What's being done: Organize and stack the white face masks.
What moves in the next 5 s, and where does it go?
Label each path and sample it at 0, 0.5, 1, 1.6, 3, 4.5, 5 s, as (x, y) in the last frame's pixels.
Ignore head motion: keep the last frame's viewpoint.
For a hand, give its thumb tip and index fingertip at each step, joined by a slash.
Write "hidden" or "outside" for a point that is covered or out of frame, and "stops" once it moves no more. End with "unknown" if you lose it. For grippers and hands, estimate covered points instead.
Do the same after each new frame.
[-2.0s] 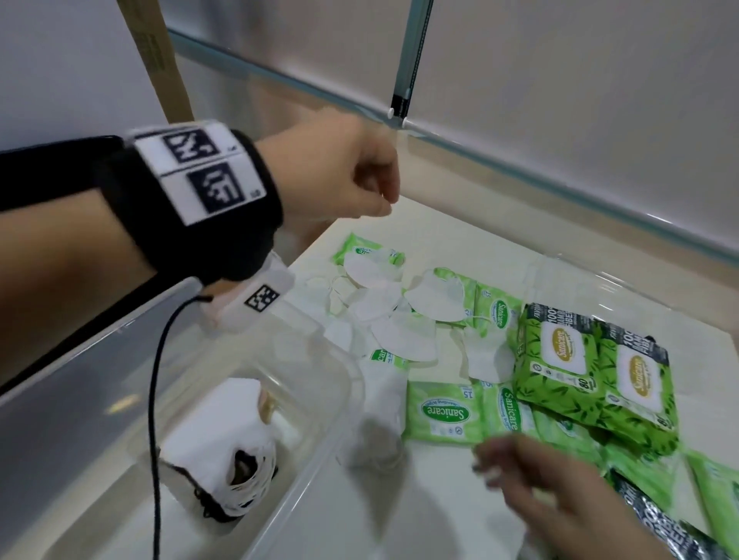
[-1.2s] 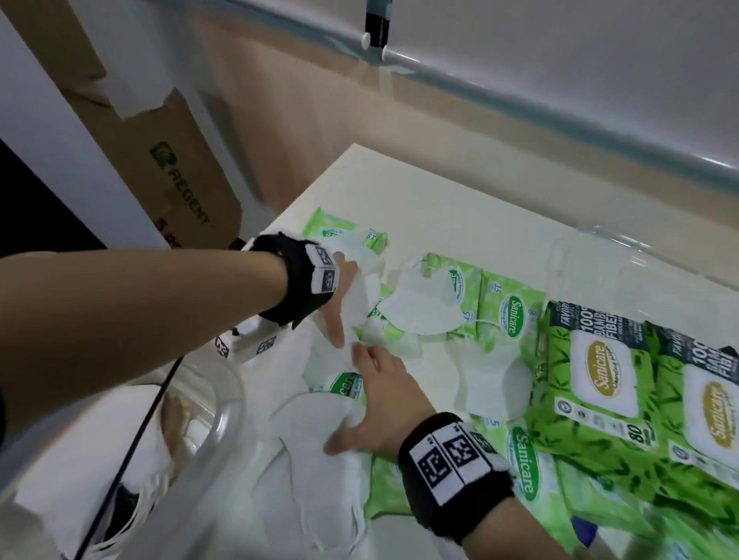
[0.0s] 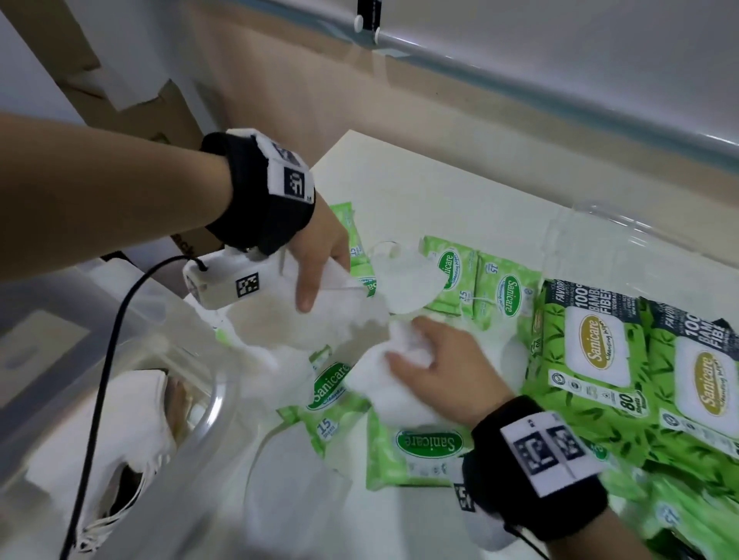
bunch of white face masks: hidden hidden (345, 320) (381, 321) (506, 382) outside hidden
small bunch of white face masks: (390, 379) (285, 511) (442, 345) (451, 348) hidden hidden hidden
right hand: (378, 357)/(389, 331) (312, 509)/(276, 460) (451, 325)/(455, 323) (462, 364)/(482, 337) (557, 371)/(516, 373) unknown

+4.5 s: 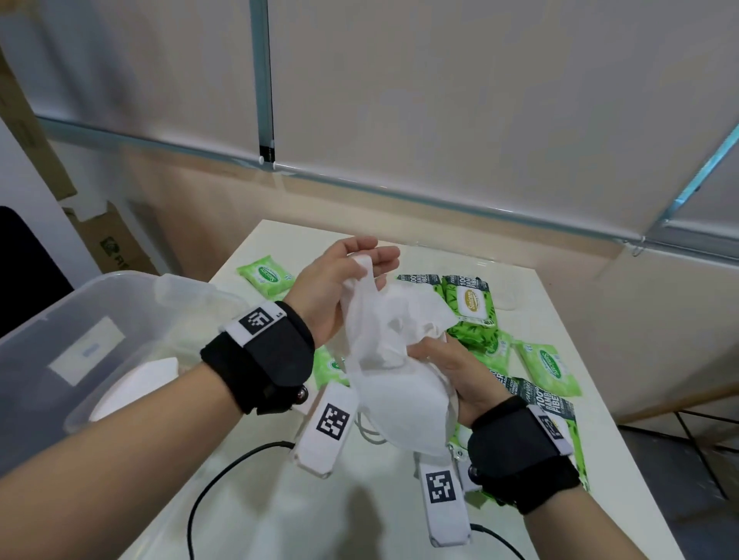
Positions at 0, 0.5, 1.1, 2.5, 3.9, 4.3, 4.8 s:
bunch of white face masks: (395, 358) (411, 369) (406, 364) (397, 331) (361, 340) (429, 354) (415, 364)
left hand: (365, 275)/(380, 248) (403, 302)/(411, 283) (373, 308)/(375, 306) (388, 238)/(382, 235) (398, 346)/(398, 320) (439, 356)/(436, 357) (424, 338)/(428, 331)
right hand: (403, 351)/(388, 336) (427, 301)/(390, 311) (418, 344)/(410, 325) (415, 340)/(398, 328) (446, 330)/(432, 334) (426, 324)/(417, 329) (434, 317)/(408, 320)

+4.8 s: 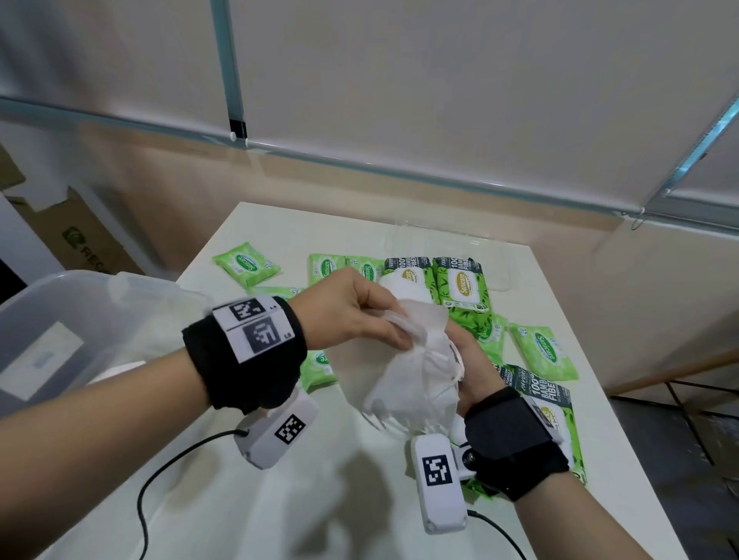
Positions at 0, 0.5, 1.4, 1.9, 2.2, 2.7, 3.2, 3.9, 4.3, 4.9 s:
bunch of white face masks: (398, 369) (404, 353) (389, 317) (350, 300) (343, 323) (356, 335) (358, 342) (355, 361) (349, 363) (348, 331)
small bunch of white face masks: hidden hidden hidden (451, 339) (447, 349) (434, 355) (430, 350) (418, 360) (421, 359) (418, 338)
left hand: (407, 342)/(412, 334) (408, 303)/(398, 321) (370, 245)/(382, 253) (366, 254)/(370, 261) (372, 270)/(368, 282) (383, 282)/(366, 304) (390, 294)/(374, 313) (393, 286)/(367, 304) (399, 339)/(386, 284) (365, 317)/(367, 299)
right hand: (420, 313)/(390, 318) (442, 298)/(391, 304) (422, 365)/(403, 345) (452, 337)/(453, 335) (422, 316)/(419, 318) (411, 310)/(408, 321) (401, 319)/(401, 320) (390, 323)/(386, 321) (393, 323)/(397, 321) (444, 289)/(431, 303)

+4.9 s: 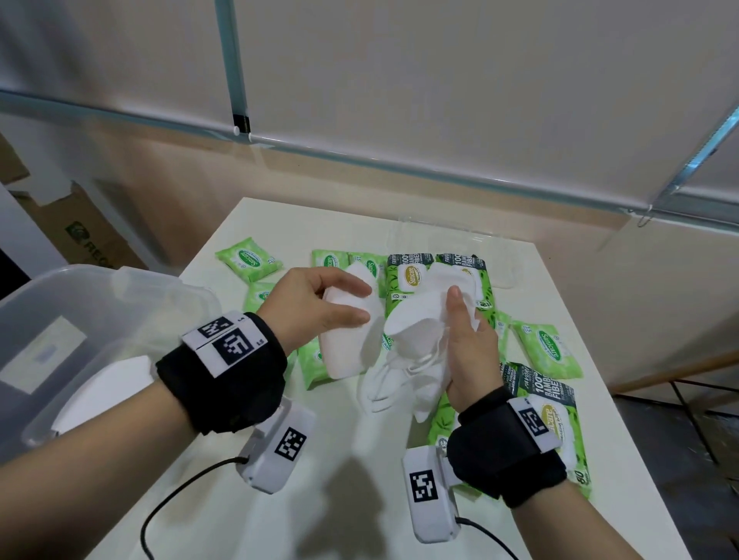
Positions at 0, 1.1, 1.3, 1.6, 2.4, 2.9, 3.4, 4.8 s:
bunch of white face masks: (351, 327) (363, 342) (350, 338) (354, 330) (353, 310) (365, 323) (367, 342) (375, 319)
small bunch of white face masks: (421, 335) (460, 340) (452, 350) (430, 349) (439, 369) (442, 374) (438, 377) (450, 387)
left hand: (368, 313)/(370, 295) (375, 314)/(361, 318) (360, 319)/(361, 319) (355, 303)/(345, 270) (364, 281)/(353, 293) (381, 314)/(366, 314) (394, 321)/(381, 325) (372, 287)/(369, 287)
right hand: (448, 286)/(435, 299) (470, 296)/(468, 302) (429, 309)/(434, 307) (427, 313)/(420, 308) (418, 314)/(415, 310) (419, 315)/(421, 311) (402, 327)/(411, 332) (419, 327)/(418, 322)

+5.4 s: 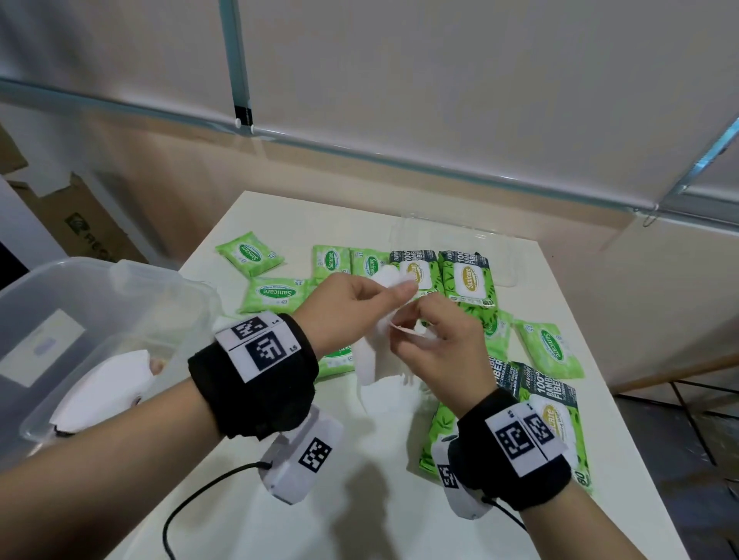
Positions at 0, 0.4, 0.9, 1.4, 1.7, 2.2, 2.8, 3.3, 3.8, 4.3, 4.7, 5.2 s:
bunch of white face masks: (379, 335) (370, 321) (367, 311) (380, 305) (380, 303) (370, 321) (343, 322) (387, 354) (353, 325) (381, 374) (370, 345) (359, 301)
small bunch of white face masks: (441, 376) (434, 369) (432, 351) (438, 369) (443, 404) (440, 413) (464, 394) (464, 400) (460, 371) (429, 346) (419, 329) (402, 352)
left hand: (420, 282)/(389, 325) (363, 277)/(353, 285) (393, 288)/(386, 279) (383, 284)/(382, 286) (380, 287)/(380, 284) (383, 291)/(382, 298) (370, 314)/(373, 271) (430, 325)/(408, 326) (366, 303)/(383, 306) (405, 334)/(397, 335) (393, 305)/(383, 314) (348, 301)/(363, 290)
right hand: (394, 333)/(394, 327) (438, 303)/(438, 298) (468, 281)/(458, 270) (460, 308)/(450, 291) (442, 286)/(420, 306) (386, 351)/(393, 289) (432, 319)/(437, 314) (412, 339)/(405, 337) (489, 280)/(480, 290) (448, 284)/(444, 292) (419, 334)/(422, 323) (408, 348)/(420, 338)

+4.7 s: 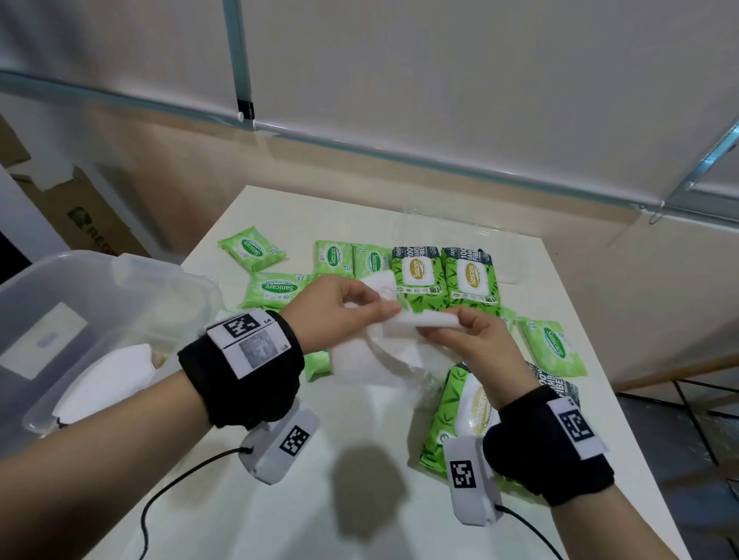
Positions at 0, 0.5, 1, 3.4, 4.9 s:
bunch of white face masks: (372, 341) (360, 297) (385, 339) (191, 186) (246, 227)
small bunch of white face masks: (421, 326) (404, 348) hidden hidden hidden
white folded face masks: (233, 322) (233, 322) (233, 322) (228, 301) (338, 245)
left hand: (395, 300)/(385, 310) (350, 296)/(365, 285) (409, 349)/(393, 333) (201, 173)/(204, 185) (271, 215)/(263, 213)
right hand: (421, 330)/(424, 319) (410, 344)/(422, 334) (406, 321)/(400, 326) (229, 281)/(234, 285) (364, 257)/(363, 248)

